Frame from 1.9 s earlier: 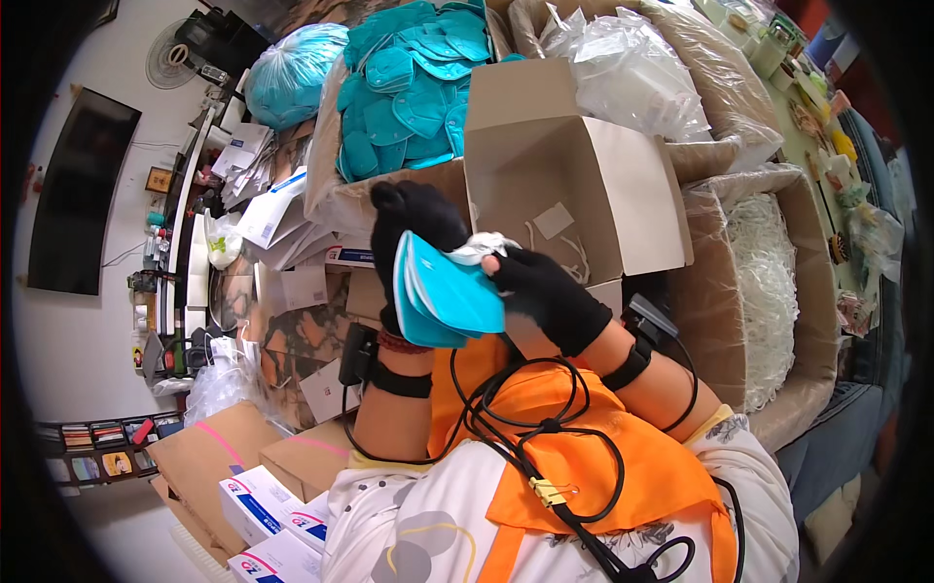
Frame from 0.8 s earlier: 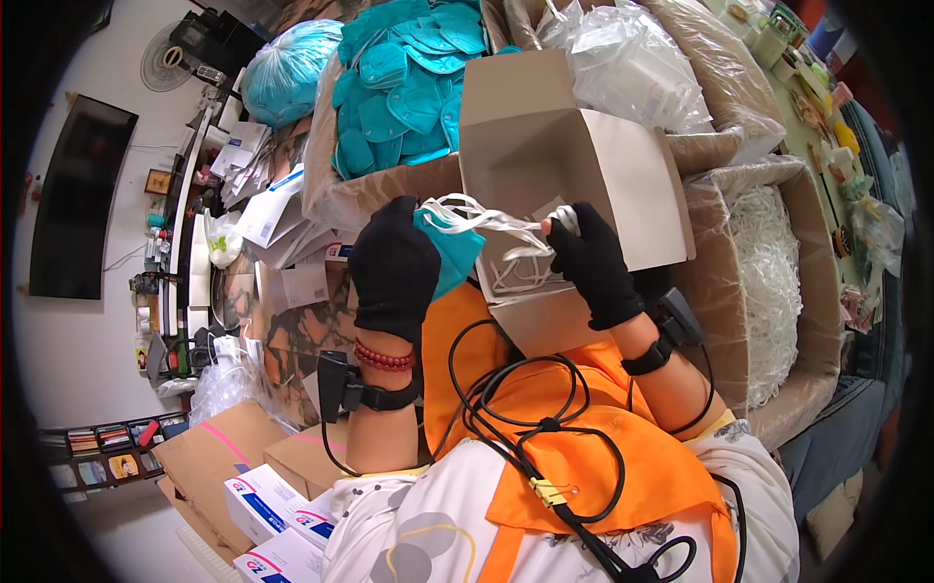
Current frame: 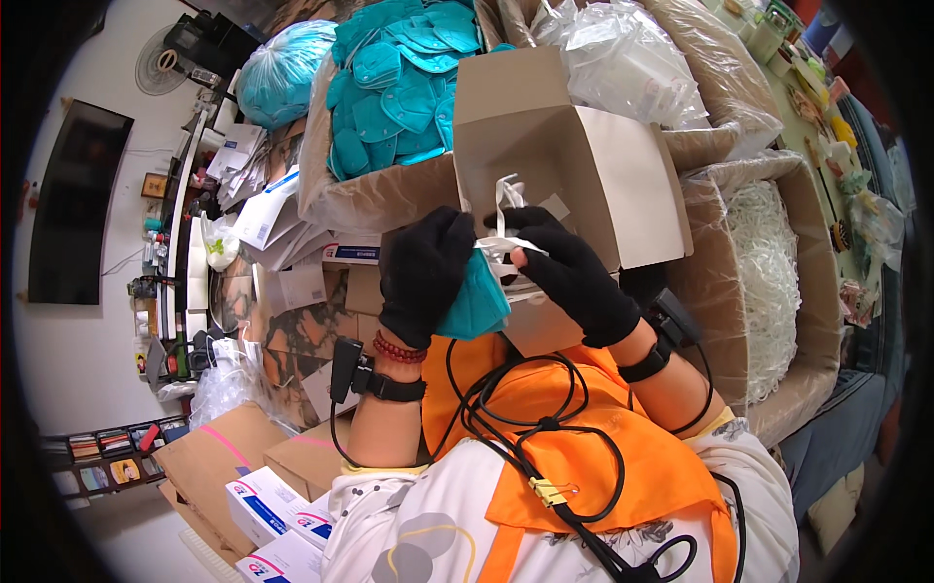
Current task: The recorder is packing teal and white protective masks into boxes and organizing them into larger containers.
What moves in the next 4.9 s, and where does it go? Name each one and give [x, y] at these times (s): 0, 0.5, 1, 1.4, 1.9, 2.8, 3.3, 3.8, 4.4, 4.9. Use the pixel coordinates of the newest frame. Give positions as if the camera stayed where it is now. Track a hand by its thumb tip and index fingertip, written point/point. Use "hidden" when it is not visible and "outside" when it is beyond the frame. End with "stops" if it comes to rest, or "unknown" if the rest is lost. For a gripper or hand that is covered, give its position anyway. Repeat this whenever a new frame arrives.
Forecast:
small stack of teal masks: [474, 299] [471, 266] [333, 264] [387, 301] [454, 320] [452, 321] [452, 303] [416, 288] [382, 173] [375, 48]
bundle of white elastic mask straps: [505, 233] [474, 298] [499, 324] [458, 300] [477, 235] [475, 257] [488, 285] [459, 292] [574, 246] [787, 250]
left hand: [465, 234]/[470, 225] [464, 231]/[468, 208] [300, 221]/[316, 231] [363, 230]/[385, 242] [449, 256]/[445, 224] [432, 257]/[437, 234] [411, 248]/[418, 235] [365, 247]/[384, 260] [360, 178]/[361, 172] [369, 56]/[363, 58]
right hand: [509, 253]/[498, 246] [462, 278]/[465, 309] [484, 341]/[499, 357] [430, 343]/[453, 301] [460, 263]/[470, 222] [468, 289]/[460, 258] [483, 296]/[472, 315] [434, 344]/[461, 296] [592, 205]/[577, 233] [819, 228]/[808, 249]

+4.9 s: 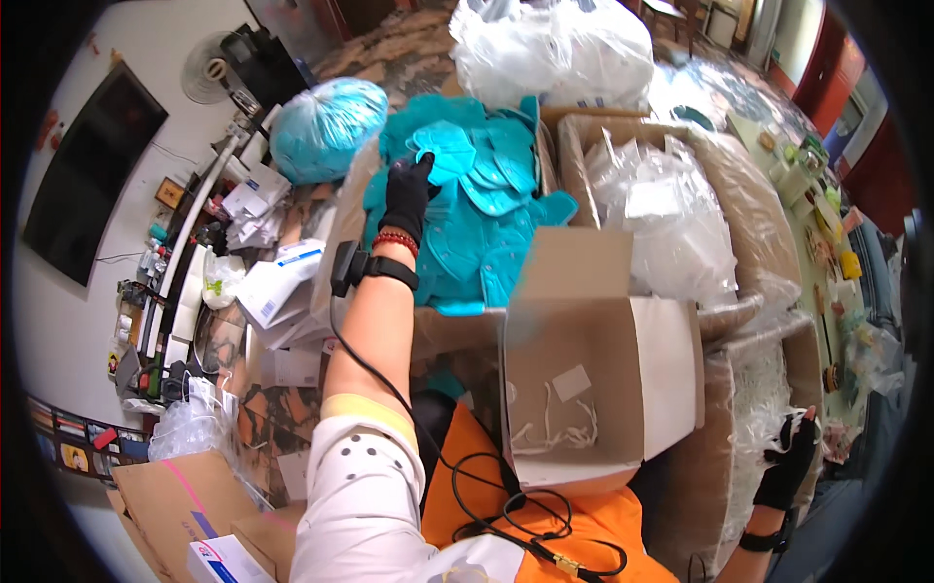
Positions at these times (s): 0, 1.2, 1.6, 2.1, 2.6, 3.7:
empty white cardboard mask box: [578, 364] [578, 364] [578, 364] [568, 381] [563, 391] [570, 368]
small bunch of loose white straps: [556, 429] [556, 429] [556, 429] [570, 423] [566, 417] [529, 450]
left hand: [434, 160]/[425, 158] [481, 387]/[496, 367] [526, 401]/[541, 383] [550, 425]/[556, 412] [552, 410]/[551, 406] [513, 389]/[523, 410]
right hand: [814, 410]/[800, 428] [781, 459]/[787, 451] [673, 462]/[677, 448] [599, 496]/[595, 470] [599, 504]/[594, 476] [563, 419]/[568, 410]

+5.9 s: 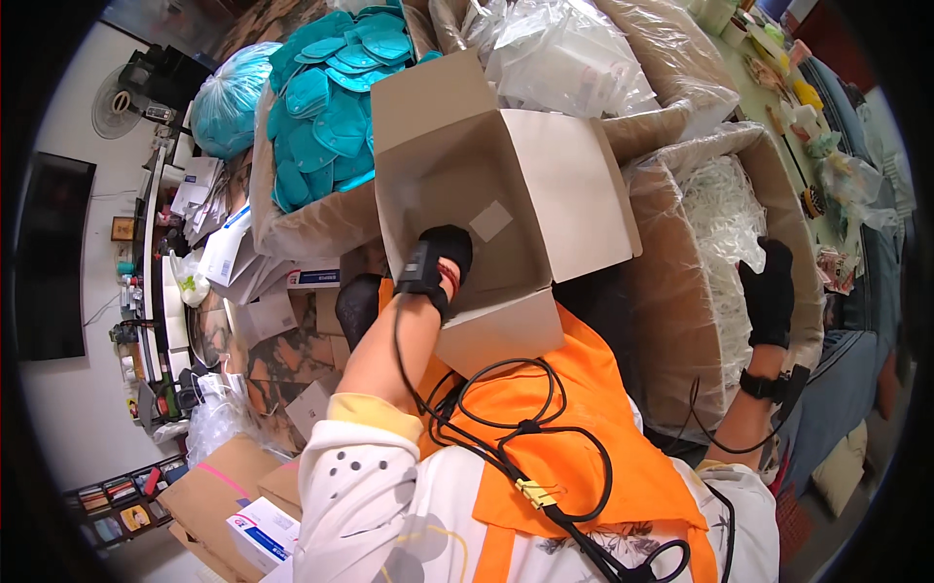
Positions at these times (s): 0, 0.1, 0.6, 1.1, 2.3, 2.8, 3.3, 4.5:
single white elastic strap: hidden hidden [501, 248] [520, 251] [535, 259] [836, 196] hidden hidden
left hand: [460, 241]/[457, 239] [462, 236]/[456, 231] [497, 249]/[503, 247] [480, 297]/[494, 296] [496, 314]/[497, 307] [388, 335]/[397, 342] [351, 405]/[348, 406] [409, 292]/[397, 269]
right hand: [747, 264]/[767, 238] [745, 256]/[760, 234] [512, 262]/[512, 246] [550, 206]/[523, 197] [572, 198]/[561, 196] [809, 202]/[810, 194] [799, 224]/[800, 210] [592, 225]/[587, 229]

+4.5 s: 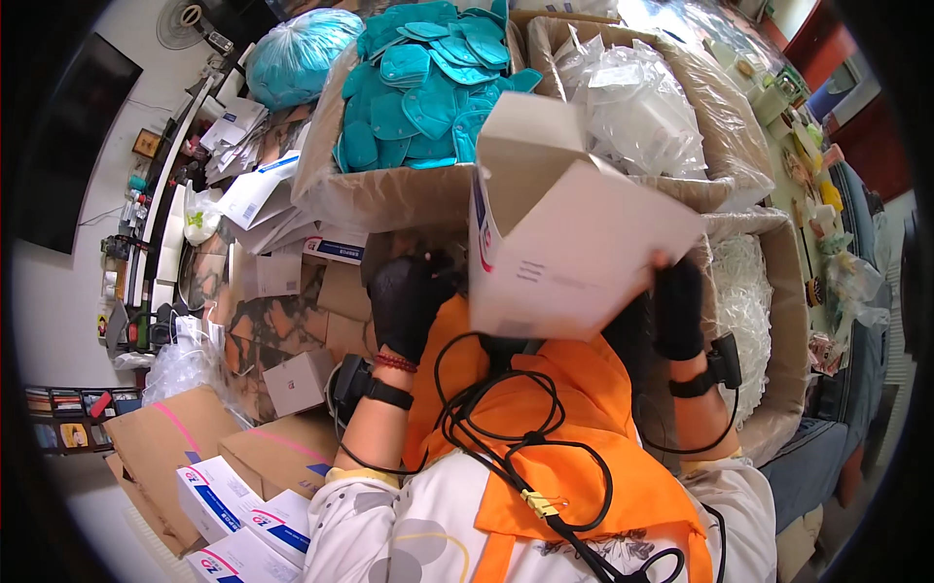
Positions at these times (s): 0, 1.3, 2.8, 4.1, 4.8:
empty white cardboard mask box: [558, 230] [463, 178] [245, 173] [273, 198] [273, 198]
left hand: [452, 282]/[444, 257] [513, 265]/[502, 229] [259, 193]/[255, 193] [334, 380]/[327, 381] [321, 356]/[318, 352]
right hand: [653, 256]/[645, 260] [565, 251]/[558, 194] [495, 326]/[481, 314] [568, 336]/[573, 331] [507, 350]/[514, 350]

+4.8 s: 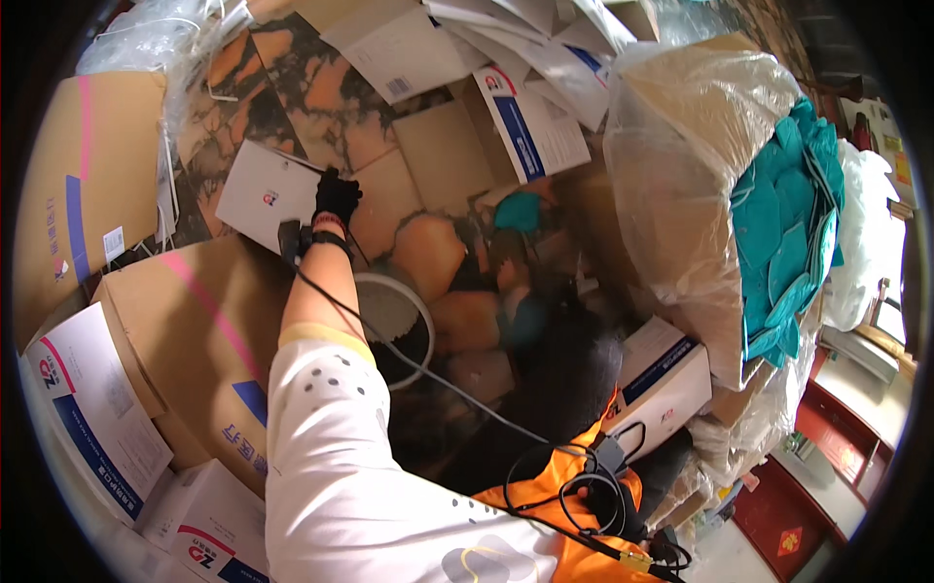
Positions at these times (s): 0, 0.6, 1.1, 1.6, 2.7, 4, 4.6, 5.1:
full white mask box with ZD logo: [277, 198] [383, 171] [394, 185] [501, 182] [668, 470] [710, 453] [711, 468] [719, 498]
left hand: [351, 178]/[349, 165] [427, 230]/[422, 225] [413, 214]/[407, 218] [496, 141]/[483, 143] [649, 431]/[679, 431] [698, 396]/[699, 374] [697, 400]/[696, 376] [705, 394]/[700, 371]
right hand: [594, 481]/[592, 477] [590, 492]/[585, 490] [591, 497]/[585, 496] [631, 491]/[612, 488] [668, 533]/[663, 518] [683, 459]/[688, 445] [699, 469]/[699, 463] [756, 525]/[776, 512]

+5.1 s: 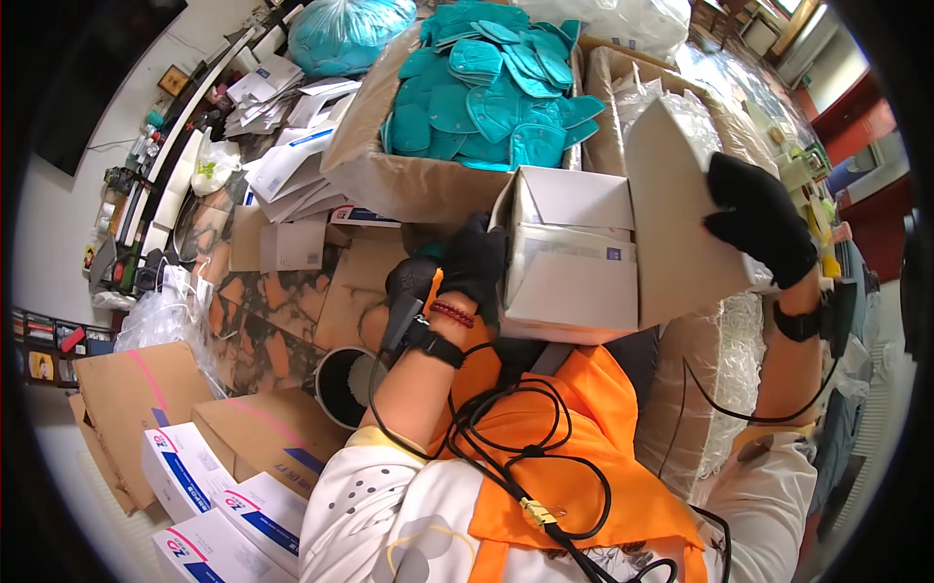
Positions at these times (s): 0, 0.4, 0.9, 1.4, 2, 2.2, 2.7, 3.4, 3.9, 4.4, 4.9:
full white mask box with ZD logo: [571, 255] [571, 257] [564, 255] [569, 268] [553, 286] [561, 276] [547, 284] [564, 285] [570, 309] [558, 283] [557, 245]
teal mask in sealed packet: hidden hidden hidden hidden [618, 137] [623, 125] [610, 155] [653, 265] [655, 335] [629, 499] [629, 499]
left hand: [497, 226]/[490, 222] [507, 229]/[498, 216] [513, 198]/[525, 153] [520, 184]/[532, 164] [532, 179]/[535, 165] [532, 158]/[543, 148] [525, 186]/[530, 176] [533, 314]/[520, 253] [528, 387]/[542, 370] [531, 329]/[525, 303] [521, 297]/[523, 278]
right hand: [711, 219]/[709, 181] [641, 254]/[652, 225] [615, 234]/[617, 233] [607, 225]/[607, 194] [600, 189]/[596, 193] [608, 181]/[611, 166] [599, 195]/[599, 187] [634, 234]/[639, 222] [642, 249]/[632, 230] [556, 323]/[561, 310] [567, 298]/[563, 282]

